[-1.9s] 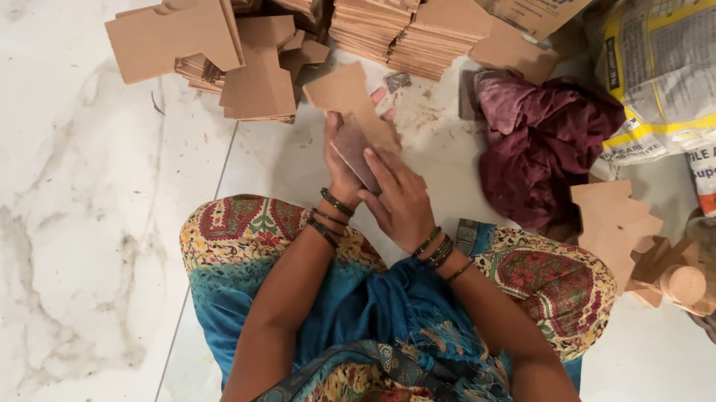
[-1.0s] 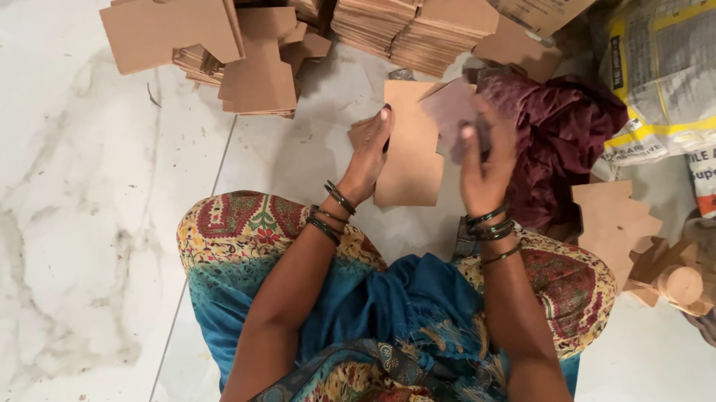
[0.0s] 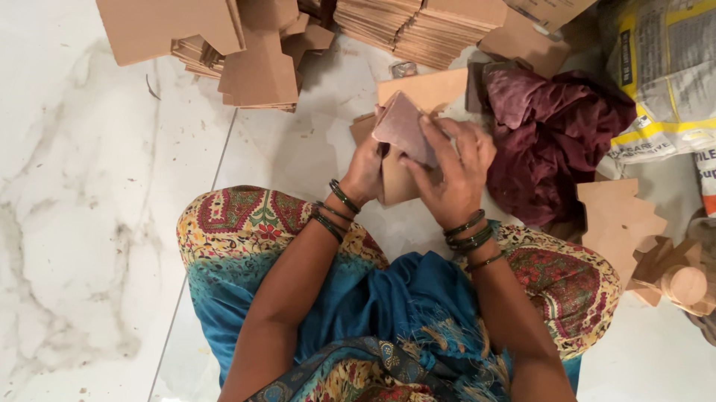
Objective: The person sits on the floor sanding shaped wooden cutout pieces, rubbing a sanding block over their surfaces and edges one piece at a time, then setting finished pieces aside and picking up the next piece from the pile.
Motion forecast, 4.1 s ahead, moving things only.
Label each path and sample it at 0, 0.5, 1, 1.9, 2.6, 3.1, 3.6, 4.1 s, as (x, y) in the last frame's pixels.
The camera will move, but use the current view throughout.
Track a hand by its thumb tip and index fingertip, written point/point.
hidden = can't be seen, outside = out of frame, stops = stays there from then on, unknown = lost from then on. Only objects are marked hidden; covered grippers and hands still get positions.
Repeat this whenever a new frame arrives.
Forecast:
dark sanding block: (405, 128) (445, 127) (457, 147) (445, 149) stops
notched wooden cutout: (416, 117) (369, 101) (352, 104) (376, 124) (395, 161) stops
notched wooden cutout: (367, 132) (367, 132) (367, 132) (477, 157) (447, 164) (442, 156) stops
left hand: (377, 113)/(414, 111) (326, 89)/(353, 75) (334, 87)/(362, 90) (378, 121)/(384, 131) (410, 155)/(375, 111) (411, 141)/(388, 113) (405, 149)/(392, 118) (406, 151)/(390, 116)
right hand: (404, 160)/(425, 121) (455, 149)/(460, 135) (418, 186)/(423, 151) (492, 130)/(500, 106) (449, 171)/(472, 111) (442, 158)/(453, 132) (451, 156)/(453, 146) (447, 150)/(455, 143)

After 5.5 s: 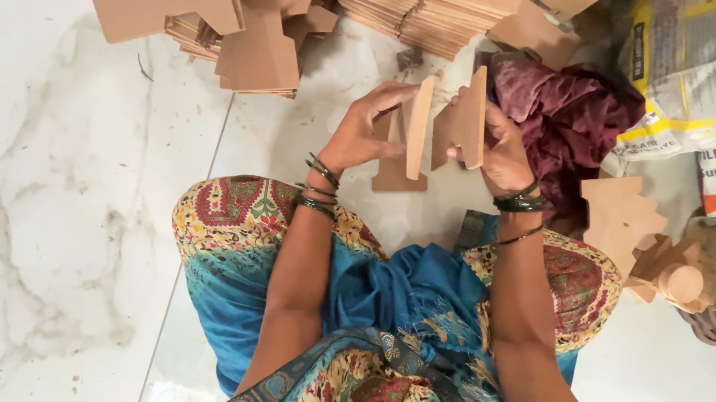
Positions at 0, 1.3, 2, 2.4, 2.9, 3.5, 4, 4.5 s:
notched wooden cutout: (418, 127) (350, 117) (371, 133) (362, 135) (355, 132) (355, 129) (353, 131) (350, 105)
notched wooden cutout: (468, 121) (376, 174) (405, 144) (408, 142) (407, 141) (401, 138) (396, 139) (341, 133)
left hand: (402, 151)/(421, 90) (361, 95)/(351, 113) (388, 119)/(372, 116) (377, 123)/(363, 116) (364, 119)/(350, 102) (346, 108)/(340, 97) (340, 107)/(329, 91) (388, 133)/(377, 124)
right hand: (449, 156)/(462, 93) (372, 163)/(368, 154) (402, 133)/(394, 128) (405, 130)/(400, 127) (402, 134)/(409, 119) (386, 154)/(419, 109) (372, 164)/(401, 119) (444, 127)/(463, 105)

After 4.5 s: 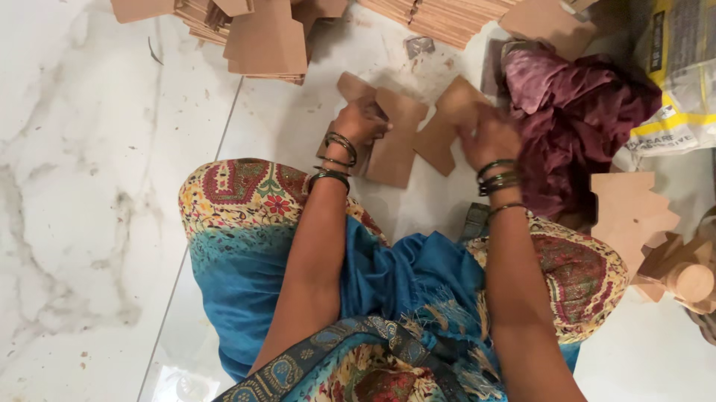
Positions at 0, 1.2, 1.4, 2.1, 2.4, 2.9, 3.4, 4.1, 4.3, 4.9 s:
dark sanding block: (485, 139) (485, 139) (475, 152) (486, 142) (509, 130) (492, 107) (491, 109) (470, 110) (511, 107) (543, 96)
notched wooden cutout: (358, 95) (371, 126) (366, 137) (399, 149) (403, 144) (413, 158) (419, 155) (416, 121) (377, 121) (355, 128)
left hand: (395, 123)/(384, 114) (386, 85)/(379, 70) (391, 92)/(378, 71) (423, 106)/(411, 105) (408, 105)/(407, 114) (397, 117)/(403, 132) (411, 134)/(407, 144) (406, 127)/(399, 121) (370, 115)/(361, 121) (388, 133)/(376, 93)
right hand: (452, 118)/(473, 96) (510, 120)/(525, 85) (461, 139)/(482, 103) (470, 132)/(470, 123) (492, 138)/(538, 90) (482, 119)/(500, 93) (493, 125)/(503, 101) (487, 128)/(485, 112) (516, 124)/(521, 109) (532, 114)/(533, 93)

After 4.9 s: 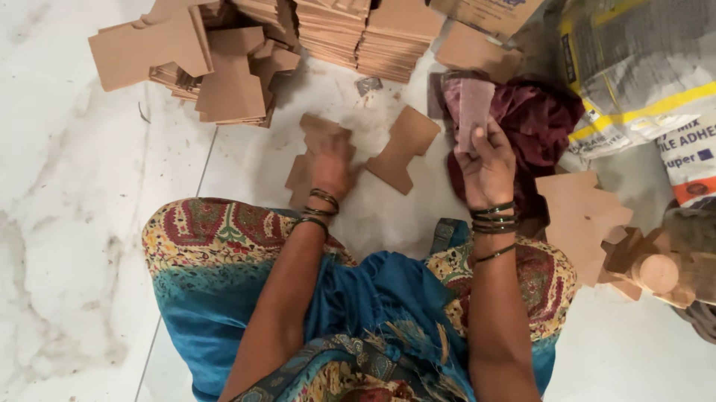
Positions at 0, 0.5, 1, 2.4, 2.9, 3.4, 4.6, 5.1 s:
dark sanding block: (474, 112) (472, 116) (402, 150) (376, 157) (387, 153) (430, 113) (332, 162) (323, 153)
notched wooden cutout: (404, 148) (399, 154) (366, 190) (338, 126) (334, 117) (356, 138) (333, 175) (311, 166)
left hand: (363, 164)/(347, 130) (394, 206)/(400, 177) (353, 172)/(379, 153) (296, 164)/(357, 147) (308, 156)/(348, 138) (339, 162)/(369, 153) (364, 182)/(385, 163) (378, 190)/(369, 146)
right hand: (479, 130)/(478, 113) (470, 131)/(471, 114) (421, 165)/(419, 130) (413, 176)/(413, 152) (431, 168)/(432, 146) (472, 142)/(483, 123) (368, 207)/(374, 198) (374, 195)/(379, 160)

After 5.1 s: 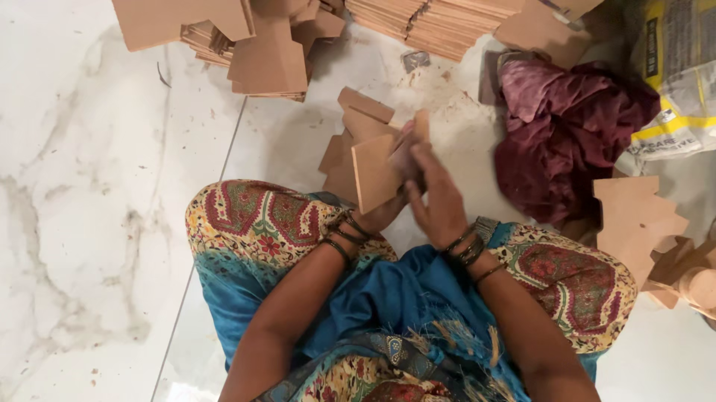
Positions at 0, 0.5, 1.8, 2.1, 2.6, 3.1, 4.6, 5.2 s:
dark sanding block: (405, 156) (459, 140) (410, 184) stops
notched wooden cutout: (383, 168) (404, 181) (379, 119) (388, 120) (364, 111) (357, 108) (84, 127) (357, 92)
maroon cloth: (571, 134) (571, 134) (563, 128) (496, 113) (442, 116) (457, 97) (240, 44) (186, 130)
left hand: (417, 180)/(411, 131) (396, 164)/(433, 159) (355, 125)/(366, 104) (360, 131)/(372, 110) (336, 129)/(339, 103) (330, 133)/(332, 105) (151, 261)/(111, 209) (352, 138)/(367, 108)
right hand: (410, 183)/(420, 146) (445, 160)/(477, 123) (514, 133)/(591, 109) (462, 122)/(503, 80) (444, 118)/(494, 77) (486, 102)/(503, 77) (284, 56)/outside (383, 130)/(384, 114)

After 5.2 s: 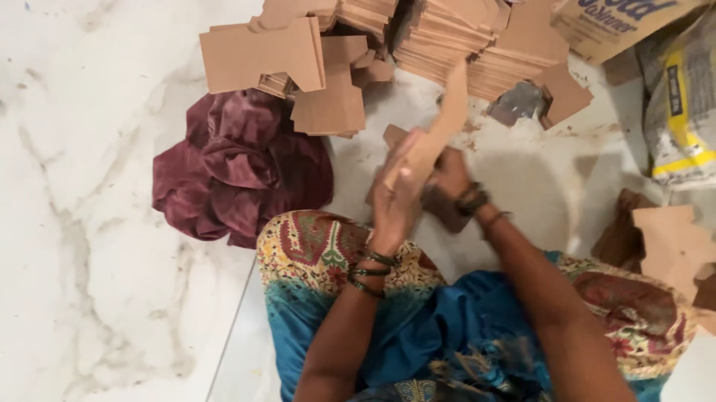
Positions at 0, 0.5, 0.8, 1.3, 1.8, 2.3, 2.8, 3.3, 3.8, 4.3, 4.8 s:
notched wooden cutout: (434, 132) (471, 193) (519, 150) (581, 167) (611, 172) stops
stack of wooden cutouts: (671, 248) (671, 248) (671, 248) (671, 248) (671, 248) (638, 249) (639, 240) (594, 193) (612, 182) (616, 188) (646, 195)
left hand: (405, 171)/(414, 144) (442, 181)/(452, 165) (426, 179)/(426, 159) (421, 213)/(424, 188) (462, 213)/(462, 198) (612, 251)/(596, 217) (604, 243)/(591, 209) (564, 202)/(540, 179) (589, 206)/(563, 164) (583, 214)/(576, 161) (480, 195)/(479, 153)
right hand: (415, 162)/(414, 148) (464, 224)/(487, 161) (487, 186)/(528, 132) (529, 177)/(580, 152) (711, 271)/(703, 264) (651, 275)/(641, 266) (626, 269)/(610, 256) (597, 205)/(578, 198) (622, 189)/(608, 176) (611, 214)/(612, 188) (616, 190)/(631, 166)

